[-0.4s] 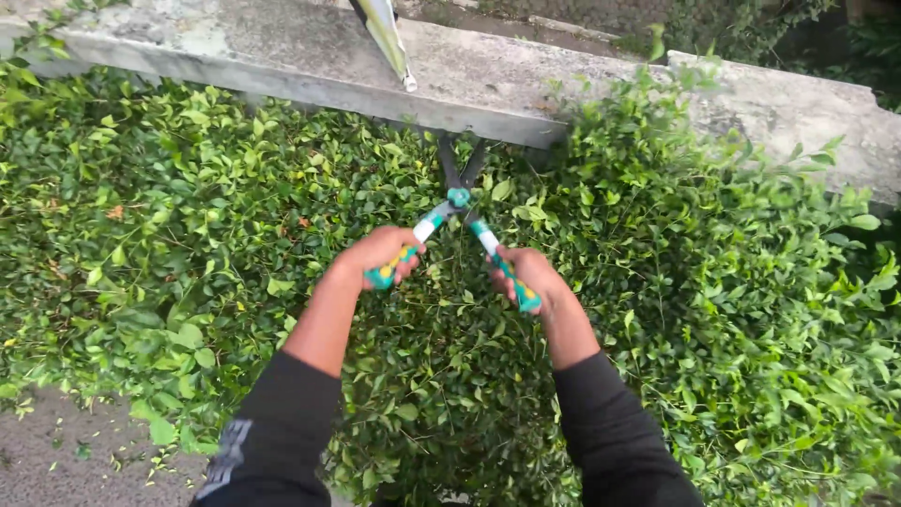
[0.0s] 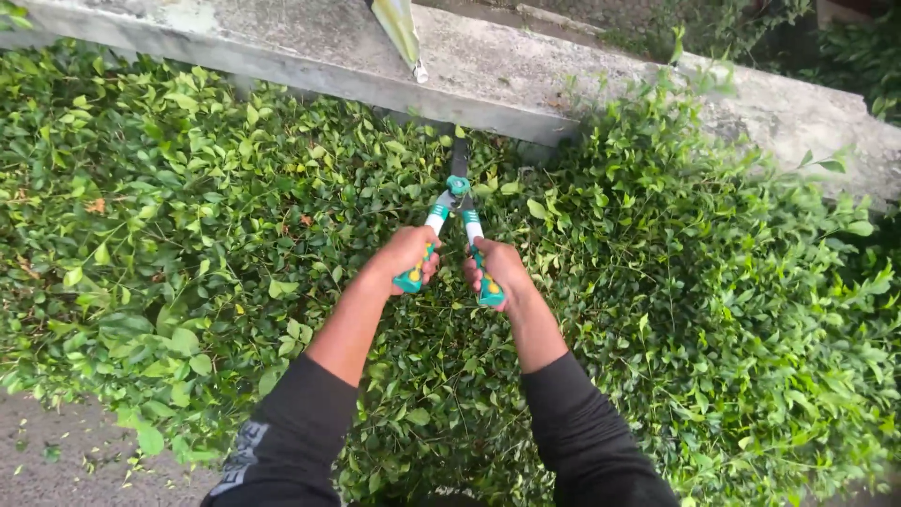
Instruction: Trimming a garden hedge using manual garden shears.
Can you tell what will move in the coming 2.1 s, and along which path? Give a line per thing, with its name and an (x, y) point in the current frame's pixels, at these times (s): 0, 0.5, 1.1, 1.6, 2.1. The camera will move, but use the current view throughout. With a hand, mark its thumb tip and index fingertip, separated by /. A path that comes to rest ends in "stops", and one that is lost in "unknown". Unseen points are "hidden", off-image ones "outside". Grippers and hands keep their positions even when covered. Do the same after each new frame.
garden shears with teal and white handles: (458, 187) (460, 253) (563, 245) (575, 224) (591, 223)
left hand: (438, 240)/(437, 249) (417, 349)/(416, 349) (525, 309)/(520, 309) (527, 296)/(524, 303) (548, 293)/(541, 306)
right hand: (475, 240)/(469, 250) (512, 343)/(505, 345) (589, 327)/(577, 336) (603, 310)/(594, 324) (607, 307)/(595, 315)

